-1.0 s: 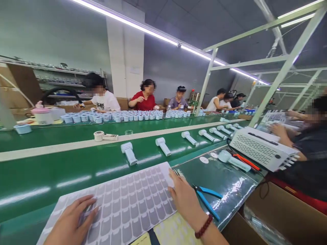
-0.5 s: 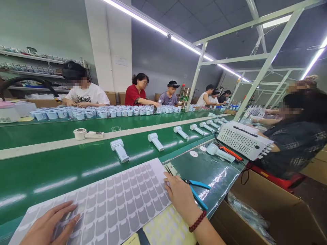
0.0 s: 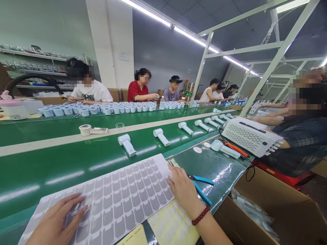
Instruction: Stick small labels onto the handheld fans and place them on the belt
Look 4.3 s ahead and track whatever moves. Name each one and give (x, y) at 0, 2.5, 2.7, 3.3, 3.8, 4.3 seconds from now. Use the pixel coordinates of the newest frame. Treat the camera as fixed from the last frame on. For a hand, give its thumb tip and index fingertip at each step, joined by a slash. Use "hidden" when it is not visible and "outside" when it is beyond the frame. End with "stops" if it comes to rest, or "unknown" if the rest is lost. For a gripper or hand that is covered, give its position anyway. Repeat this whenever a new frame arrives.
light blue handheld fan: hidden (44, 149) (64, 194) outside outside outside
white sheet of grey labels: (110, 201) (116, 207) stops
small grey label: hidden (133, 192) (131, 191) outside outside outside
left hand: (84, 203)/(85, 201) (38, 146)/(57, 147) (67, 189)/(78, 186) outside outside outside
right hand: (172, 179)/(166, 167) (134, 181)/(138, 170) (132, 180)/(136, 168) outside outside outside/(89, 216)

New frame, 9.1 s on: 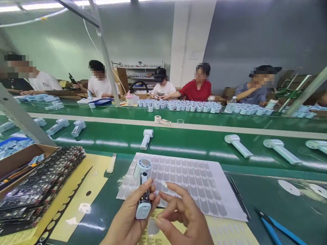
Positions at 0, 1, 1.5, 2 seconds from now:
light blue handheld fan: (144, 186) (136, 197) (134, 203) (136, 207)
left hand: (151, 184)/(152, 182) (143, 189)/(141, 193) (148, 212)/(146, 204) (153, 216)/(149, 210)

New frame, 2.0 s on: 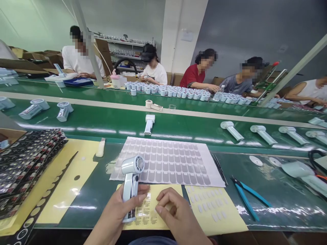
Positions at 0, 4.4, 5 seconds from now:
light blue handheld fan: (131, 185) (152, 123) (152, 123)
light blue handheld fan: (64, 111) (126, 180) (126, 182)
small grey label: hidden (133, 213) (129, 200)
left hand: (148, 191)/(143, 187) (138, 173)/(136, 172) (135, 172)/(133, 171)
right hand: (158, 207)/(159, 213) (138, 204)/(147, 176) (131, 196)/(140, 173)

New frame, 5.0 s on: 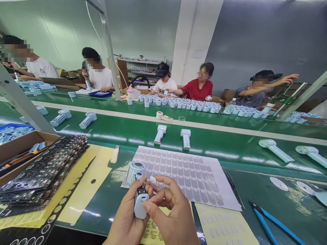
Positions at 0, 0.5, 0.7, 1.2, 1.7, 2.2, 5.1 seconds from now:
light blue handheld fan: (139, 189) (140, 187) (142, 189) (144, 196) (149, 192) (154, 178) (150, 132)
light blue handheld fan: (88, 120) (88, 120) (88, 120) (88, 120) (88, 120) (88, 120) (143, 179)
left hand: (146, 181)/(144, 180) (145, 183)/(143, 183) (146, 187)/(148, 180) (156, 207)/(154, 195) (155, 189)/(157, 191) (149, 171)/(153, 170) (150, 166)/(155, 169)
right hand: (143, 204)/(151, 182) (140, 207)/(152, 180) (150, 203)/(169, 172) (168, 235)/(165, 238) (167, 221)/(169, 224) (157, 197)/(159, 201) unknown

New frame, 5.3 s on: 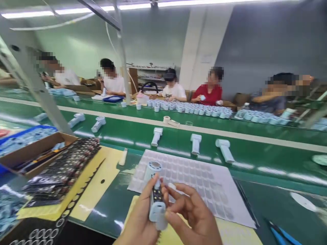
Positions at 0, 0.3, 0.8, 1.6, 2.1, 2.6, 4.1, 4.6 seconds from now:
light blue handheld fan: (155, 191) (152, 193) (150, 192) (146, 194) (139, 210) (147, 199) (152, 136) (149, 140)
small grey label: (161, 220) (156, 216) (153, 212) (144, 221) hidden hidden hidden hidden
left hand: (158, 178)/(162, 179) (156, 180)/(158, 180) (154, 179)/(155, 180) (154, 186)/(155, 185) (156, 211)/(152, 201) (163, 192)/(158, 184) (153, 129)/(151, 130) unknown
right hand: (170, 211)/(175, 190) (159, 212)/(168, 191) (157, 209)/(163, 189) (174, 191)/(177, 178) (168, 205)/(167, 212) (163, 205)/(165, 210) (225, 191)/(223, 182) unknown

